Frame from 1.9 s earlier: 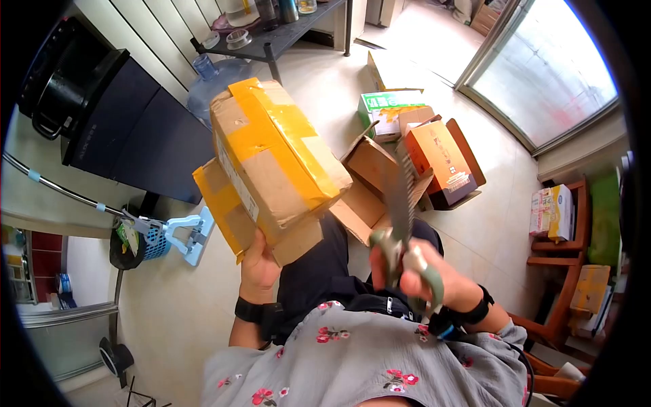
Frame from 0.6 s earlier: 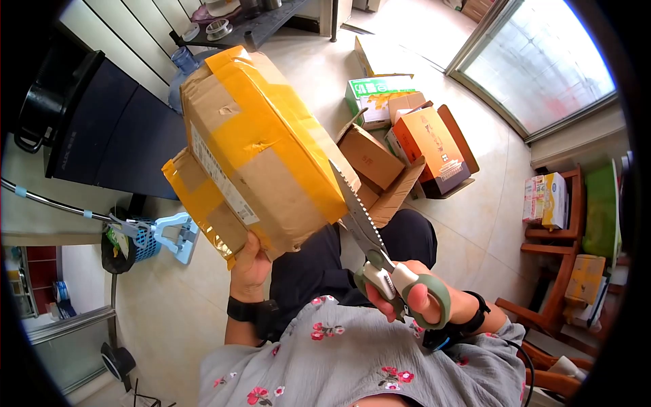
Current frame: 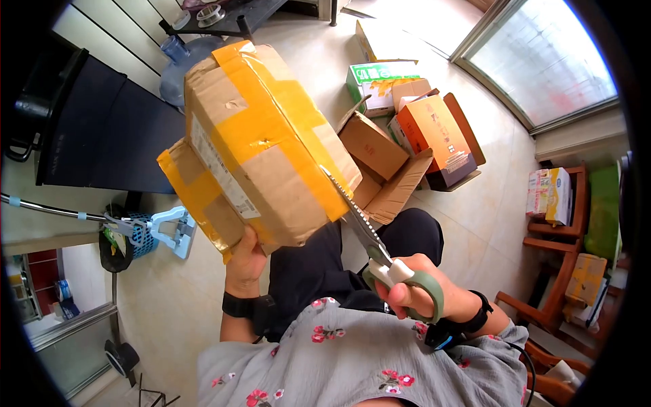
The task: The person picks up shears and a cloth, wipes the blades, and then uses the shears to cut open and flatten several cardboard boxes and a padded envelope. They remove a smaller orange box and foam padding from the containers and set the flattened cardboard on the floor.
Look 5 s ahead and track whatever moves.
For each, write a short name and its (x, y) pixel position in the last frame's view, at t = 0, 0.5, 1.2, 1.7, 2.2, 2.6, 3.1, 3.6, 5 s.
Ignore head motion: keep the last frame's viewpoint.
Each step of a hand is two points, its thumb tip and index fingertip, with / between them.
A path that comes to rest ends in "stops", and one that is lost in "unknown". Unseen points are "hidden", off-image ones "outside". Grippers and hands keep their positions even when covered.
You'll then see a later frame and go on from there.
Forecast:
green-handled shears: (380, 260) (510, 135) (284, 295) (306, 396) outside hidden outside outside outside
cardboard box with yellow tape: (260, 153) (295, 119) (189, 327) outside hidden hidden outside outside outside
white shipping label: (221, 171) (225, 123) (179, 333) outside hidden hidden outside hidden hidden
left hand: (246, 229)/(245, 201) (222, 254)/(229, 209) (209, 387)/(199, 357) outside outside unknown
right hand: (397, 291)/(390, 300) (481, 231)/(478, 161) (285, 375)/(285, 316) outside/(304, 399) outside unknown

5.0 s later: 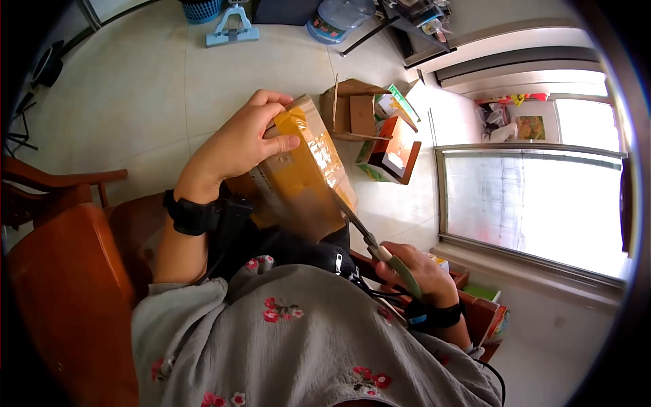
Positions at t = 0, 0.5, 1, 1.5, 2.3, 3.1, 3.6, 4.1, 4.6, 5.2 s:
green-handled shears: (375, 248) (362, 230) (411, 221) (335, 151) (318, 142) (409, 107) (421, 112) (341, 104) (355, 113) (367, 157)
cardboard box with yellow tape: (301, 173) (298, 173) (296, 173) (302, 184) (304, 194) (342, 157) (324, 163) (301, 177) (268, 142) (241, 156)
white shipping label: hidden hidden hidden hidden hidden hidden (323, 157) (319, 187) (265, 113) (233, 130)
left hand: (299, 139)/(291, 120) (290, 139)/(282, 119) (285, 140)/(278, 127) (297, 157)/(279, 154) (302, 167)/(294, 151) (330, 148)/(328, 116) (275, 71)/(253, 79) (299, 199)/(300, 160) (238, 143)/(227, 127) (212, 182)/(206, 159)
right hand: (374, 263)/(380, 266) (356, 245)/(371, 251) (396, 241)/(408, 245) (324, 182)/(344, 155) (320, 175)/(337, 149) (393, 136)/(383, 126) (393, 116)/(405, 108) (334, 133)/(345, 116) (343, 148)/(364, 130) (378, 187)/(388, 153)

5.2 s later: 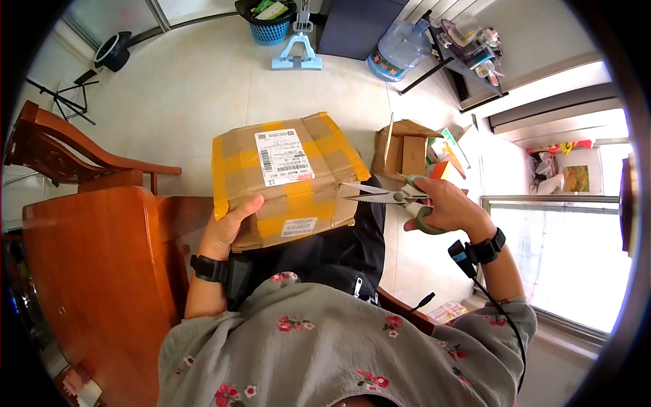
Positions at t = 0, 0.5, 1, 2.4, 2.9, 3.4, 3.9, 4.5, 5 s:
green-handled shears: (401, 198) (400, 226) (397, 231) (391, 165) (400, 161) (406, 189) (439, 179) (515, 105) (481, 113)
cardboard box with yellow tape: (288, 181) (311, 192) (311, 195) (320, 176) (332, 188) (329, 242) (338, 241) (350, 124) (355, 158)
white shipping label: (284, 157) (312, 173) (312, 178) (312, 153) (330, 162) (312, 245) (292, 231) (376, 122) (410, 145)
left hand: (258, 198)/(257, 177) (273, 212)/(274, 186) (277, 217)/(279, 189) (286, 199)/(290, 178) (264, 208)/(277, 193) (328, 201)/(343, 178) (296, 183)/(304, 170) (324, 109)/(323, 95) (352, 203)/(355, 154)
right hand: (406, 228)/(421, 198) (398, 250)/(401, 217) (398, 250)/(414, 233) (367, 174)/(361, 171) (375, 186)/(380, 167) (389, 234)/(378, 190) (421, 222)/(419, 196) (481, 119)/(495, 110) (410, 135)/(445, 117)

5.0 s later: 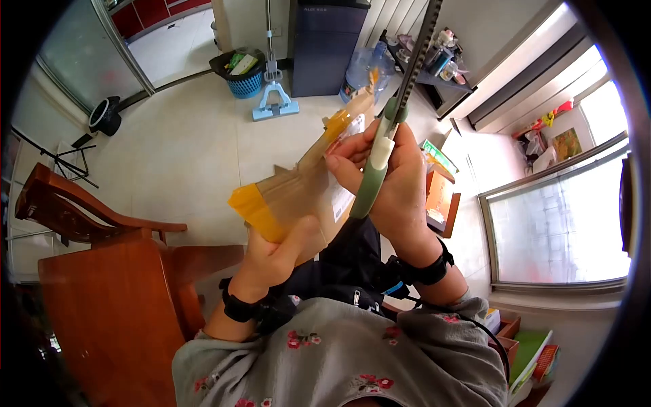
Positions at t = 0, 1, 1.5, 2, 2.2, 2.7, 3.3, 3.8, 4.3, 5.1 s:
green-handled shears: (389, 124) (391, 147) (336, 174) (348, 173) (334, 176) (361, 166) (469, 146) (414, 113) (342, 110) (355, 93)
cardboard box with yellow tape: (303, 188) (318, 211) (304, 224) (303, 224) (304, 221) (298, 214) (268, 171) (299, 132) (330, 92) (317, 91)
white shipping label: (344, 168) (338, 197) (315, 179) (312, 185) (314, 179) (313, 188) (352, 149) (375, 128) (334, 122) (279, 75)
left hand: (307, 222)/(303, 186) (310, 244)/(311, 209) (312, 228)/(310, 212) (293, 219)/(283, 232) (297, 220)/(287, 230) (286, 221)/(280, 231) (192, 185)/(199, 182) (279, 146)/(288, 136) (329, 118)/(328, 120) (275, 73)/(277, 75)
right hand: (333, 161)/(360, 138) (349, 184)/(359, 166) (308, 207)/(319, 190) (312, 207)/(326, 194) (309, 209)/(322, 187) (313, 202)/(331, 190) (430, 152)/(438, 154) (384, 130)/(395, 130) (333, 121)/(341, 117) (347, 101)/(351, 99)

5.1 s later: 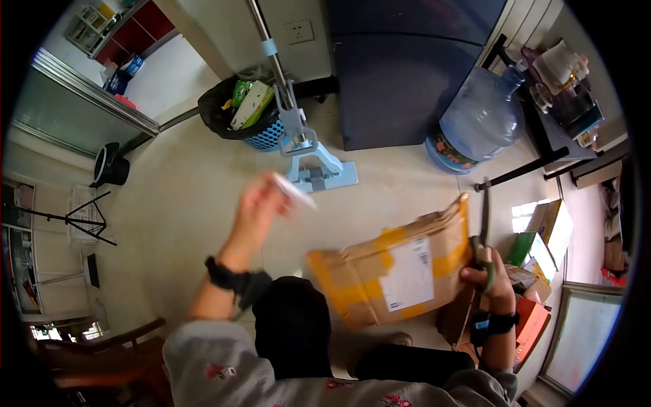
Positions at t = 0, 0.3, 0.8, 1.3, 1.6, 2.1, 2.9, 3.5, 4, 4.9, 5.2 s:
green-handled shears: (483, 249) (501, 303) (501, 353) (529, 316) (570, 276) (502, 289) (499, 350) (503, 323) (508, 349) (506, 379) (504, 378)
cardboard box with yellow tape: (397, 267) (406, 263) (417, 283) (463, 246) (508, 252) (389, 238) (411, 242) (448, 274) stops
brown cardboard box with red print: (458, 317) (458, 317) (458, 317) (458, 317) (458, 317) (458, 317) (458, 317) (517, 323) (492, 327) (468, 282) (473, 287)
white shipping label: (293, 190) (232, 102) hidden hidden hidden hidden hidden hidden hidden hidden hidden
left hand: (280, 187)/(288, 186) (231, 109)/(229, 105) (236, 119)/(236, 115) (343, 250)/(377, 214) (410, 278)/(425, 267) (360, 234)/(351, 212) (397, 256)/(411, 234) (420, 331)/(440, 294) (439, 348)/(468, 310) (424, 253)/(430, 256) (424, 251)/(431, 250)
right hand: (461, 275)/(469, 259) (473, 314)/(482, 299) (477, 350)/(487, 331) (501, 325)/(517, 288) (549, 260)/(557, 250) (487, 292)/(495, 294) (488, 347)/(490, 350) (492, 334)/(500, 327) (493, 348)/(496, 338) (499, 381)/(496, 368) (495, 376)/(492, 372)

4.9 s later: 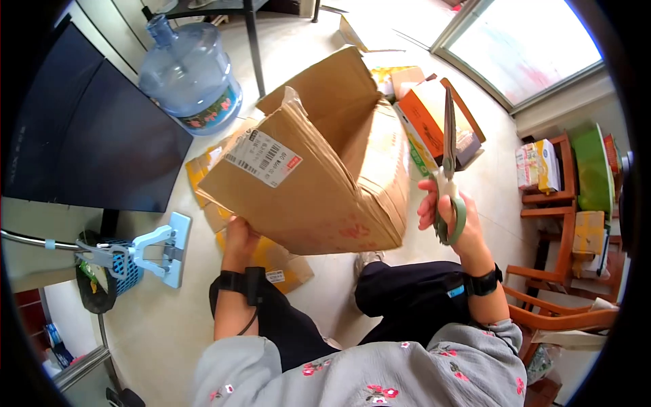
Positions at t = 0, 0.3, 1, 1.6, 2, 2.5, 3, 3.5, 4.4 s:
green-handled shears: (448, 181) (445, 181) (443, 181) (373, 178) (380, 180) (378, 243) (372, 232) (376, 212) (381, 189)
brown cardboard box with red print: (310, 168) (321, 164) (317, 171) (325, 176) (321, 186) (294, 179) (295, 184) (300, 189) (319, 202)
left hand: (246, 206)/(254, 200) (243, 205)/(251, 196) (261, 206)/(264, 192) (295, 212)/(297, 213) (329, 198)/(317, 181) (297, 192)/(294, 185) (299, 199)/(291, 189) (309, 205)/(306, 198) (323, 214)/(321, 205)
right hand: (439, 195)/(423, 187) (430, 196)/(425, 195) (420, 190)/(417, 172) (364, 195)/(375, 185) (364, 191)/(369, 186) (370, 261)/(377, 268) (361, 249)/(378, 260) (366, 233)/(394, 224) (360, 210)/(388, 198)

